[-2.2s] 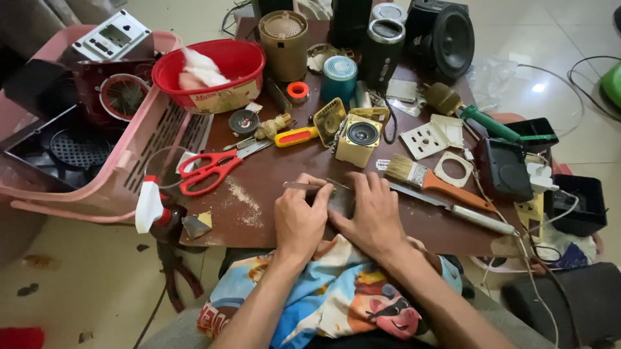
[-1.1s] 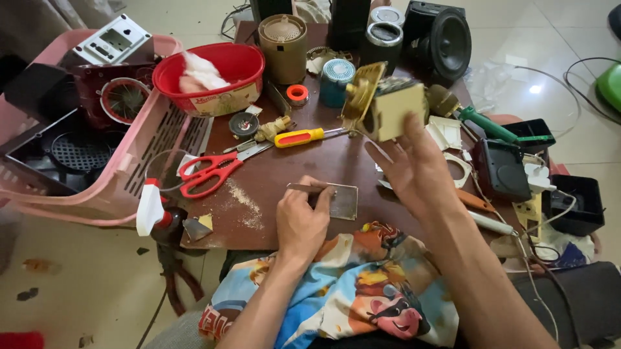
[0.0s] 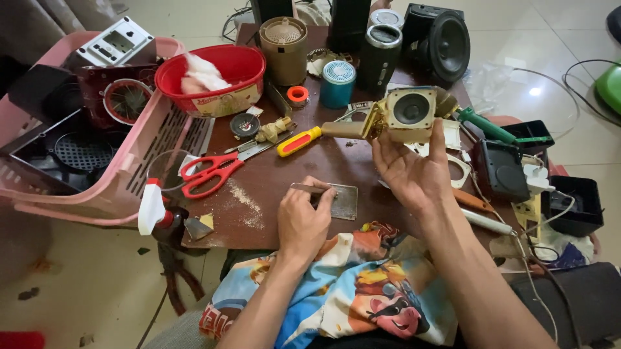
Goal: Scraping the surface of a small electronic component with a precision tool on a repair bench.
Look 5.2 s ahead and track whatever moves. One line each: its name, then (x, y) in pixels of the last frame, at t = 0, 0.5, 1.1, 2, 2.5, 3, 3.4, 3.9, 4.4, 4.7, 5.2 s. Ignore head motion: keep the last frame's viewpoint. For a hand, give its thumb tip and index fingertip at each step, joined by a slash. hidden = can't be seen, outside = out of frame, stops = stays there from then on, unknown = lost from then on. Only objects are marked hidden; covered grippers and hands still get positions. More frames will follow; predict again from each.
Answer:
small gold speaker box: (408, 112) (401, 104) (408, 111) (378, 128) (390, 140) stops
right hand: (441, 122)/(397, 135) (436, 105)/(396, 114) (438, 109)/(408, 119) (368, 143)/(427, 99) (388, 161)/(418, 117) (347, 205)/(351, 186) (348, 202)/(347, 197) (345, 209)/(348, 183) (339, 217)/(350, 178) (337, 220)/(349, 187) (345, 203)/(349, 200)

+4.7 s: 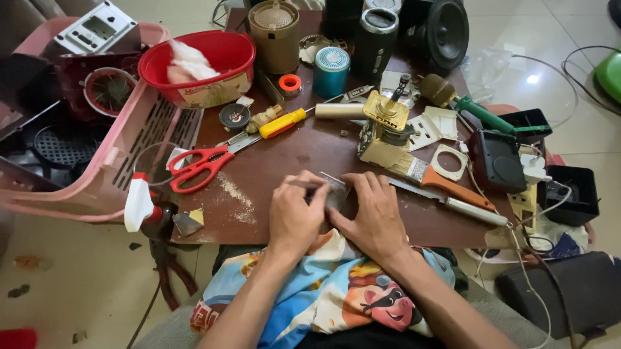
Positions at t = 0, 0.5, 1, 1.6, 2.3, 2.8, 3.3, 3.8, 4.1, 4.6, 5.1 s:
thin metal scraping tool: (307, 184) (300, 179) (297, 179) (302, 178) (298, 179) (299, 176) (299, 182) (295, 179) (301, 184) (313, 194) (302, 181)
right hand: (330, 213)/(342, 180) (338, 196)/(342, 193) (337, 196)/(344, 196) (337, 199)/(341, 193) (344, 192)/(342, 189) (340, 193)/(341, 192) (341, 191)/(341, 192) (328, 206)/(343, 181) (326, 210)/(342, 183) stops

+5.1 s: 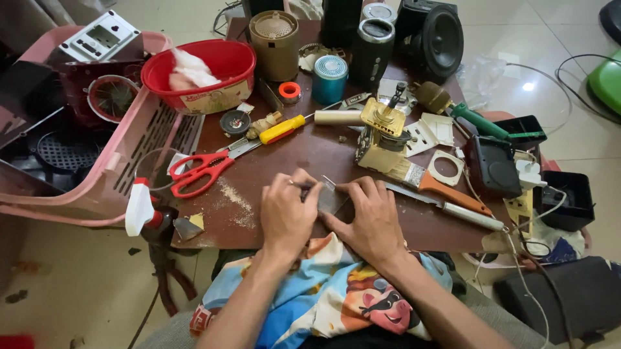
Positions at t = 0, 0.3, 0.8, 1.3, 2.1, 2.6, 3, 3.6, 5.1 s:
thin metal scraping tool: (301, 186) (305, 188) (303, 186) (308, 190) (319, 192) (326, 204) (312, 185) (314, 195) (330, 195)
left hand: (320, 187)/(313, 188) (324, 189)/(317, 191) (325, 186)/(318, 187) (327, 190)/(321, 193) (333, 195)/(329, 195) (336, 206)/(333, 208) (321, 189)/(315, 192) (324, 195)/(318, 199) (340, 199)/(333, 200)

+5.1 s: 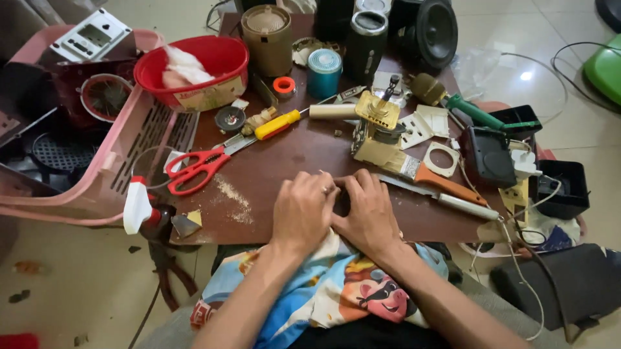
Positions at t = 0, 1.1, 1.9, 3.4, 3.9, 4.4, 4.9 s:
thin metal scraping tool: (326, 190) (316, 174) (318, 207) (290, 197) (300, 205) (303, 212) (305, 213)
left hand: (336, 193)/(329, 195) (325, 176)/(320, 179) (327, 205)/(321, 206) (307, 195)/(297, 198) (318, 206)/(309, 207) (321, 208)/(313, 210) (322, 207)/(315, 210)

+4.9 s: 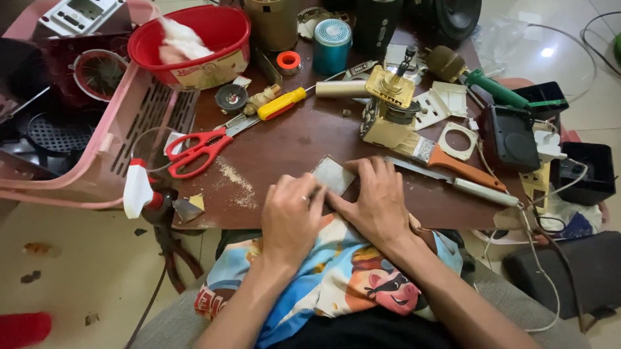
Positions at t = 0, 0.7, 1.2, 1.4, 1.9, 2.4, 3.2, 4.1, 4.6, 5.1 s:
thin metal scraping tool: (310, 197) (297, 189) (301, 187) (299, 184) (300, 185) (308, 188) (291, 172) (291, 176) (291, 173) (299, 186)
left hand: (328, 190)/(320, 194) (315, 185)/(308, 190) (313, 182)/(307, 187) (311, 181)/(304, 186) (315, 181)/(309, 185) (326, 188)/(318, 192) (325, 176)/(318, 177) (326, 177)/(325, 172) (326, 174)/(322, 174) (311, 177)/(309, 182)
right hand: (326, 197)/(349, 169) (323, 196)/(347, 169) (327, 196)/(348, 167) (325, 196)/(347, 166) (326, 195)/(349, 167) (326, 193)/(345, 168) (332, 181)/(338, 179) (340, 175)/(338, 178) (336, 176)/(336, 180) (321, 198)/(337, 163)

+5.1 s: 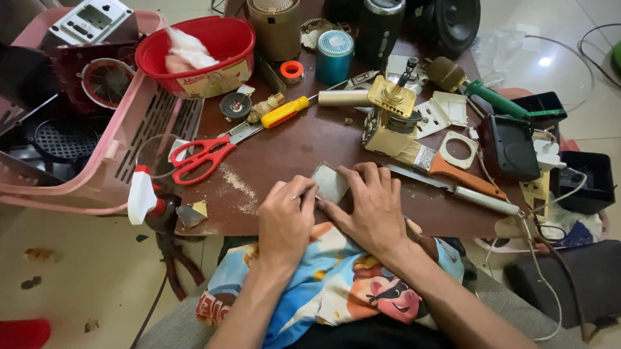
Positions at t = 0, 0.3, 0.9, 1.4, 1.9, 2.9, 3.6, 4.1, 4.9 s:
small gray rectangular panel: (330, 184) (330, 185) (327, 186) (330, 186) (331, 181) (338, 186) (338, 186) (343, 187) (338, 193)
thin metal scraping tool: (304, 194) (307, 186) hidden hidden hidden (319, 176) (326, 179) (329, 179) (306, 171)
left hand: (315, 185)/(314, 190) (319, 177)/(317, 180) (309, 198)/(318, 197) (312, 183)/(315, 185) (337, 189)/(343, 192) (330, 171)/(327, 171) (330, 175)/(330, 174) (343, 180)/(340, 180) (333, 175)/(329, 173)
right hand: (325, 206)/(341, 172) (326, 205)/(340, 172) (323, 204)/(336, 171) (321, 204)/(335, 172) (335, 207)/(337, 169) (328, 205)/(342, 161) (330, 206)/(340, 163) (329, 206)/(339, 166) (344, 186)/(343, 179)

